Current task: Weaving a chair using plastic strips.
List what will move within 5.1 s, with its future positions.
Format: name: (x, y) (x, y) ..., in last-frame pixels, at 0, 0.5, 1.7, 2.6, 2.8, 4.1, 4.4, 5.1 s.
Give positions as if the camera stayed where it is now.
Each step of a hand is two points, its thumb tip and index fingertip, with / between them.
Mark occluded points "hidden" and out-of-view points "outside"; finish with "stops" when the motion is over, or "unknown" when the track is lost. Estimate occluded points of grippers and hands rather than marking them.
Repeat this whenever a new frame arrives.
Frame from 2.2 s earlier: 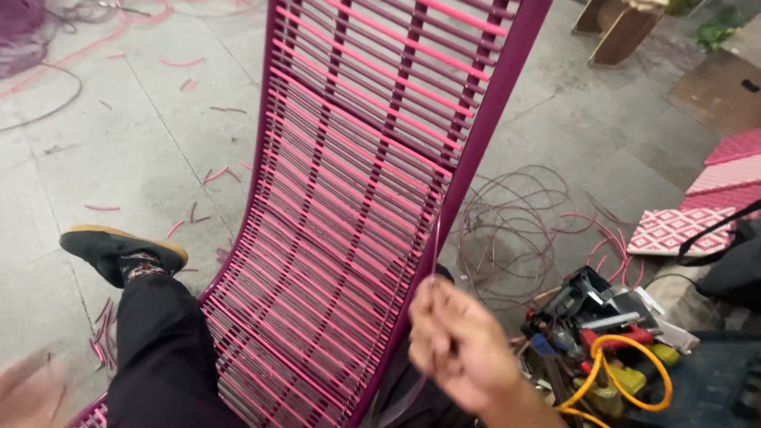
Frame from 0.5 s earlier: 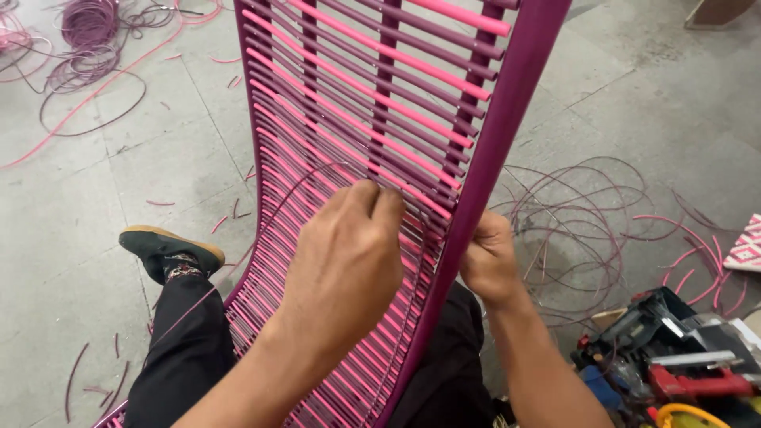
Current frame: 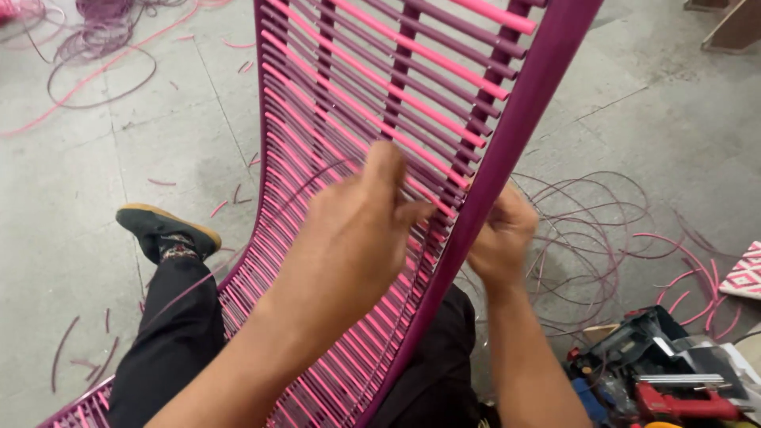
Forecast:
thin purple plastic strip: (327, 169) (466, 298) (255, 203) (225, 209) (217, 217) (254, 341) (444, 274) (466, 227)
left hand: (412, 204)/(390, 177) (401, 295)/(405, 272) (361, 300)/(358, 286) (342, 291)/(339, 269) (327, 280)/(309, 262) unknown
right hand: (456, 198)/(458, 186) (513, 366)/(520, 364) (442, 256)/(445, 251) (417, 247)/(415, 196) (399, 247)/(411, 196) (360, 299)/(335, 283) (427, 312)/(411, 321) (425, 335)/(415, 333)

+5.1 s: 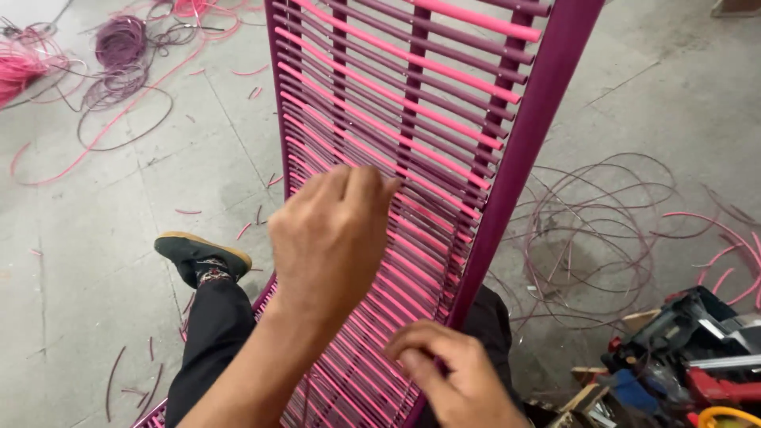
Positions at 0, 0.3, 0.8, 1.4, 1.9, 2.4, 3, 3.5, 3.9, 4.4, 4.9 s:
thin purple plastic strip: (434, 238) (450, 249) (377, 231) (303, 179) (293, 198) (346, 198) (338, 209) (214, 200) (241, 206) (231, 199) (200, 275)
left hand: (398, 186)/(374, 203) (421, 184)/(392, 213) (318, 228)/(310, 240) (235, 167)/(237, 172) (240, 195)/(231, 195) (310, 197)/(304, 208) (290, 204)/(277, 196) (303, 288)/(305, 262) (302, 291)/(301, 264) (308, 282)/(299, 243) (205, 276)/(190, 273)
right hand: (405, 356)/(396, 354) (447, 342)/(436, 341) (459, 268)/(462, 261) (380, 246)/(361, 221) (372, 239)/(350, 217) (453, 209)/(444, 201) (402, 226)/(402, 221) (386, 362)/(387, 352) (399, 250)/(395, 226) (381, 232)/(387, 183) (380, 253)/(387, 197)

